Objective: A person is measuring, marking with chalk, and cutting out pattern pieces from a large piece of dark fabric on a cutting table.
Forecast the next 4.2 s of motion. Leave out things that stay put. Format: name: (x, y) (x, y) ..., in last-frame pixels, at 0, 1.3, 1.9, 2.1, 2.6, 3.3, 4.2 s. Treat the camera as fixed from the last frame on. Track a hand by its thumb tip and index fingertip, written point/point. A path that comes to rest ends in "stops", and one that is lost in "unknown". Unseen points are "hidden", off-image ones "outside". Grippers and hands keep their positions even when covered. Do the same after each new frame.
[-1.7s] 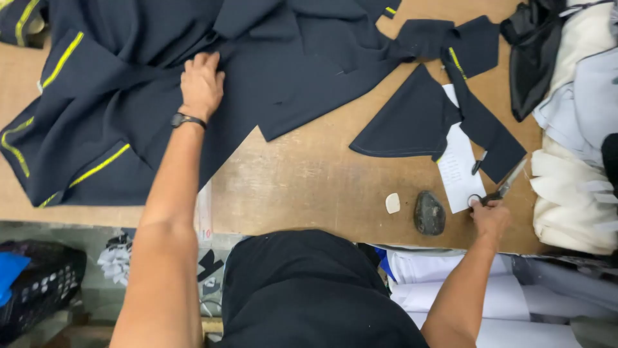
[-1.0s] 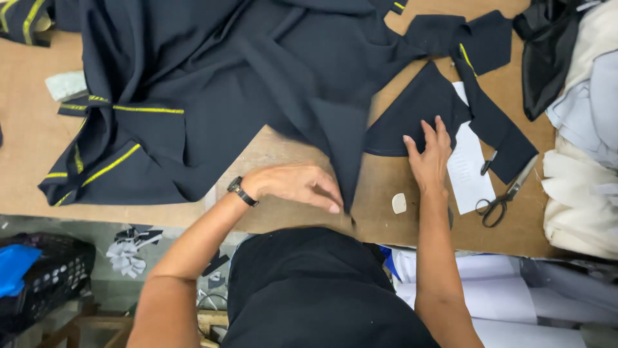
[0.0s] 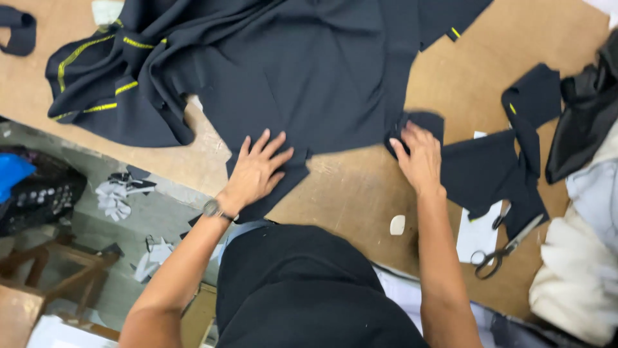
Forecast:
large dark navy fabric: (270, 77) (320, 61) (328, 64) (331, 54) (340, 52) (340, 95) (345, 96)
chalk-marked dark fabric pattern piece: (478, 172) (478, 172) (478, 172) (478, 172) (472, 172) (457, 175) (454, 172)
left hand: (281, 178)/(293, 153) (234, 7)/(221, 2) (271, 24)/(247, 6) (273, 11)/(249, 14) (267, 86)/(268, 78) (280, 150)/(270, 118) (209, 109)/(198, 111)
right hand: (392, 142)/(401, 136) (472, 71)/(492, 63) (437, 67)/(449, 68) (440, 60)/(454, 63) (445, 158)/(460, 142) (446, 169)/(457, 162) (397, 108)/(405, 85)

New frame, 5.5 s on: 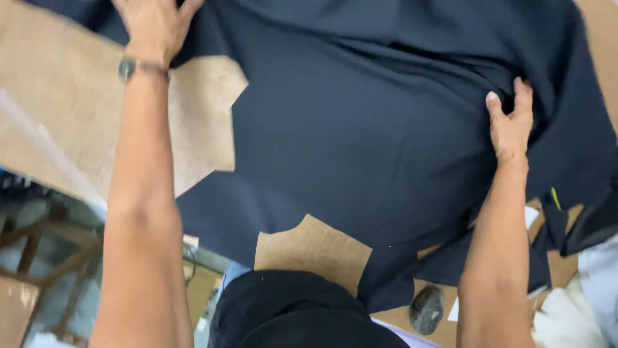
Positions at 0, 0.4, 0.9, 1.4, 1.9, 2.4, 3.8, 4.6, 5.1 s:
large dark navy fabric: (377, 106) (385, 169) (385, 169) (385, 169) (385, 169) (385, 169) (385, 169) (385, 169) (374, 136)
chalk-marked dark fabric pattern piece: (459, 261) (480, 249) (476, 250) (485, 255) (508, 317) outside (345, 156) (331, 179) (329, 173)
clear plastic ruler: (50, 150) (71, 177) stops
left hand: (197, 4)/outside (291, 153)/(276, 113) (288, 196)/(282, 166) (281, 209)/(283, 189) (352, 256)/(365, 241) outside/(410, 339) (271, 96)/(253, 82) (292, 152)/(279, 117) (216, 85)/(210, 76)
right hand: (495, 97)/(523, 81) (504, 249)/(519, 248) (516, 256)/(538, 257) (531, 257)/(538, 261) (561, 300)/(569, 304) outside (431, 154)/(454, 142) (455, 184)/(475, 177) (446, 141)/(465, 118)

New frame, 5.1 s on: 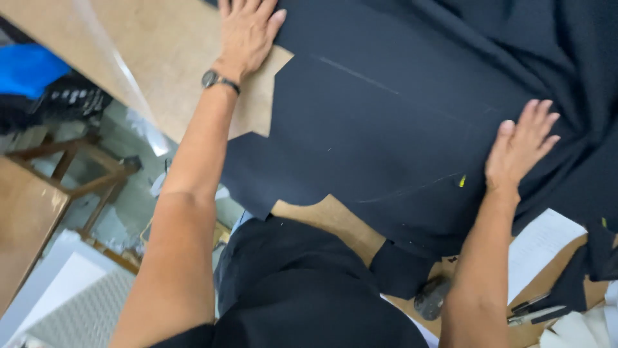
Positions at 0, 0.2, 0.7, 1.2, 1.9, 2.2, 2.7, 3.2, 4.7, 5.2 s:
large dark navy fabric: (435, 97) (430, 92) (432, 118) stops
chalk-marked dark fabric pattern piece: (372, 135) (372, 135) (369, 129) (371, 124) (371, 125) (372, 121) (374, 123) (374, 123) (375, 124) (375, 133)
left hand: (280, 11)/(276, 2) (270, 3)/(268, 15) (285, 12)/outside (314, 29)/(318, 17) (307, 25)/outside (299, 27)/outside (306, 40)/(288, 25) (308, 38)/(285, 26) (311, 41)/(291, 24) (367, 102)/(365, 61)
right hand: (508, 121)/(534, 101) (515, 126)/(541, 109) (493, 131)/(510, 124) (495, 131)/(503, 124) (515, 138)/(521, 127) (513, 137)/(534, 124) (504, 131)/(518, 140) (510, 130)/(509, 145) (509, 133)/(512, 140) (425, 130)/(462, 108)

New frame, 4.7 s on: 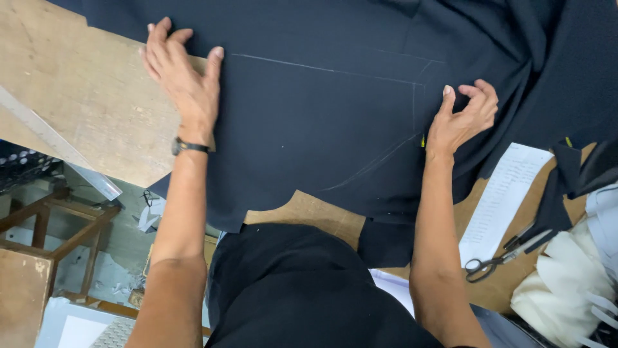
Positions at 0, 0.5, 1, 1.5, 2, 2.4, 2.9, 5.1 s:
left hand: (219, 48)/(195, 34) (301, 93)/(285, 51) (289, 116)/(284, 84) (274, 148)/(277, 126) (285, 183)/(283, 180) (288, 179)/(284, 178) (290, 175)/(284, 177) unknown
right hand: (450, 85)/(456, 91) (369, 104)/(400, 71) (347, 167)/(364, 136) (333, 180)/(352, 149) (333, 177)/(353, 146) stops

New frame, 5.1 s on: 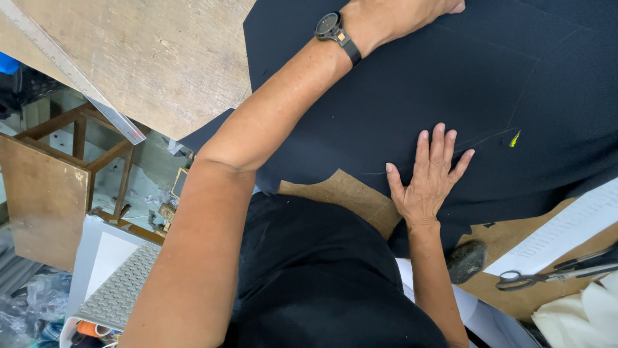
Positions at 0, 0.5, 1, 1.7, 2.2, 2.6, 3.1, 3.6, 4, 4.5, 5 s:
grey stone weight: (465, 261) (465, 261) (465, 261) (465, 261) (465, 261) (468, 256) (478, 186) (401, 63) (409, 71) stops
right hand: (387, 163)/(423, 130) (388, 164)/(424, 130) (386, 164)/(421, 133) (411, 91)/(471, 45) (476, 252)/(510, 234) (446, 259)/(489, 245) (449, 197)/(498, 171) (380, 82)/(416, 31) (434, 129)/(490, 86) (432, 167)/(486, 140) (405, 163)/(444, 136)

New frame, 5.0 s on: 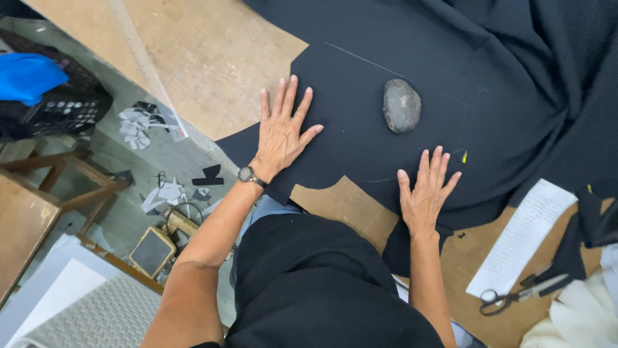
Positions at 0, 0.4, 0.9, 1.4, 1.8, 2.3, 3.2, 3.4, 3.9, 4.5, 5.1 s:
black-handled tailor's scissors: (519, 295) (519, 295) (519, 295) (523, 296) (521, 293) (490, 245) (387, 217) (388, 213) (385, 207) (386, 203) (380, 201)
left hand: (323, 126)/(313, 88) (321, 128)/(314, 92) (372, 203)/(384, 177) (365, 219)/(374, 204) (352, 217)/(364, 209) (320, 193)/(334, 183) (322, 186)/(328, 181) stops
right hand: (401, 171)/(426, 151) (473, 211)/(500, 209) (484, 260)/(509, 266) (500, 297)/(509, 300) (492, 295)/(499, 302) (472, 279)/(476, 290) (400, 241)/(408, 248) (400, 237)/(410, 242) (390, 234)/(405, 237) (388, 231)/(414, 230) (379, 228)/(405, 231)

